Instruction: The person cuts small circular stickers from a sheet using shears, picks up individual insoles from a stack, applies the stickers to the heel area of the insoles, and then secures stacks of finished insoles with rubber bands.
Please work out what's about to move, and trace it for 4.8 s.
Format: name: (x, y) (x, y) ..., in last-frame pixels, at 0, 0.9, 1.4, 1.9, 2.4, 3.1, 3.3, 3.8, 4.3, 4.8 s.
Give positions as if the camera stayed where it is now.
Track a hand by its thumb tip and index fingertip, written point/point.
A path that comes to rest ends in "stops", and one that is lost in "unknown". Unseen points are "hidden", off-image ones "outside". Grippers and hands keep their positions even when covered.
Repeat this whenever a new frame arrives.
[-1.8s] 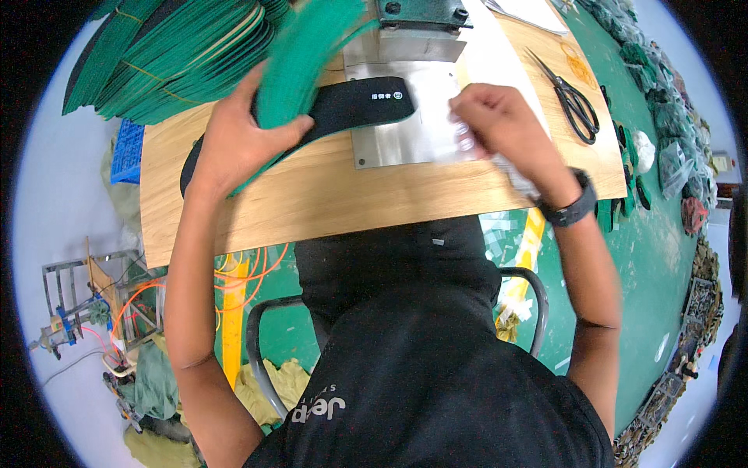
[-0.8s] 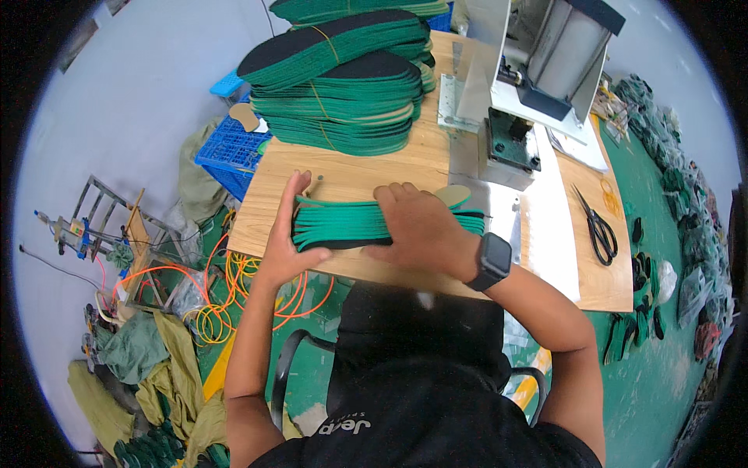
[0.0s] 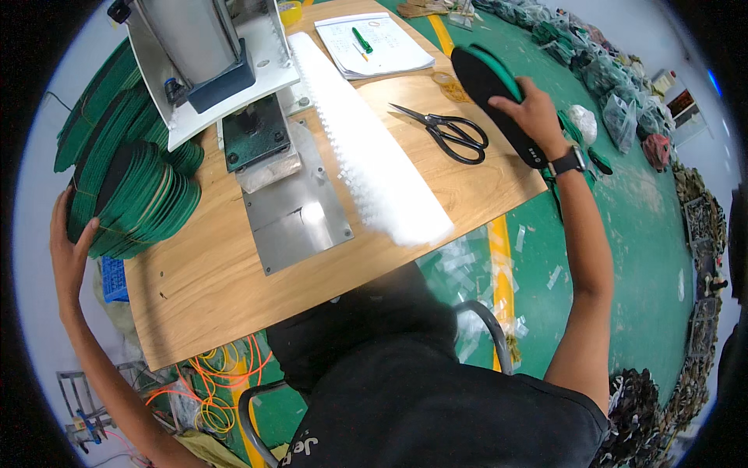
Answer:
small stack of logo-printed insoles: (500, 103) (469, 121) stops
thick stack of plain black-green insoles: (103, 146) (44, 211) (207, 312) (234, 297) (259, 327) (243, 295) (238, 298) (244, 285) stops
yellow rubber band: hidden hidden (213, 283) (237, 341) (402, 262) (336, 226) (319, 216) (331, 218) (344, 220) (339, 226)
right hand: (495, 99)/(516, 83) (442, 78)/(415, 25) (222, 323)/(221, 276) (280, 350)/(296, 345) (498, 292)/(389, 164) (270, 306)/(238, 264) (308, 286)/(275, 227) (306, 276)/(292, 227) (315, 271)/(302, 199) (314, 273)/(295, 213)

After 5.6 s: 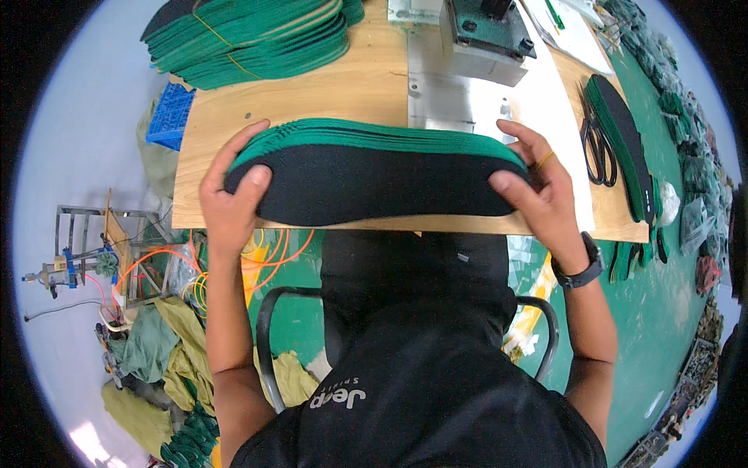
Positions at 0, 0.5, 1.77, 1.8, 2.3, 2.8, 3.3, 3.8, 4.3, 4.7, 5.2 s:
thick stack of plain black-green insoles: (376, 173) (387, 184) (387, 108) (387, 100) (382, 95) (379, 88) stops
yellow rubber band: (543, 159) (518, 172) (530, 114) (522, 105) (514, 94) (514, 93) (595, 120) (588, 123) hidden hidden hidden
translucent logo sticker sheet: hidden hidden hidden hidden hidden hidden hidden (556, 162) (514, 176) (499, 172) (437, 163)
black shears: (595, 140) (595, 140) (595, 140) (595, 140) (595, 140) (595, 140) (595, 140) (595, 140) (598, 141) (612, 160) (501, 265)
left hand: (270, 169)/(260, 128) (242, 146)/(278, 127) (304, 135)/(270, 74) (304, 130)/(272, 72) (303, 122)/(273, 74) (303, 117)/(268, 77) (260, 130)/(244, 99) (472, 172)/(476, 171) (485, 190)/(487, 191) (467, 176)/(472, 180) (393, 167)/(411, 168)
right hand: (495, 175)/(502, 128) (492, 178)/(488, 139) (474, 129)/(499, 95) (476, 124)/(500, 91) (473, 118)/(499, 88) (461, 111)/(491, 84) (559, 129)/(568, 108) (558, 129)/(562, 122) (608, 171)/(616, 166) (614, 174)/(628, 146) (513, 335)/(487, 248)

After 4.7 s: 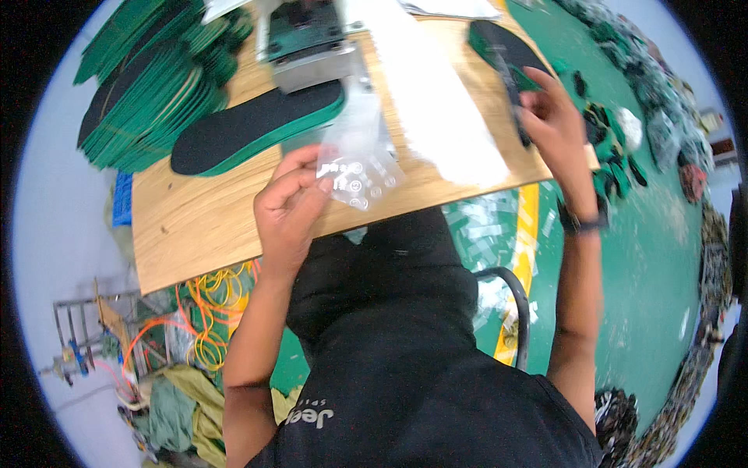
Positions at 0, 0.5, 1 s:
translucent logo sticker sheet: (356, 158) (301, 173) (273, 189)
black shears: (512, 96) (396, 246) (378, 255)
left hand: (322, 174)/(333, 176) (264, 191)/(281, 186) (254, 194)/(267, 198)
right hand: (511, 107)/(523, 73) (418, 315)/(387, 234) (402, 331)/(375, 244)

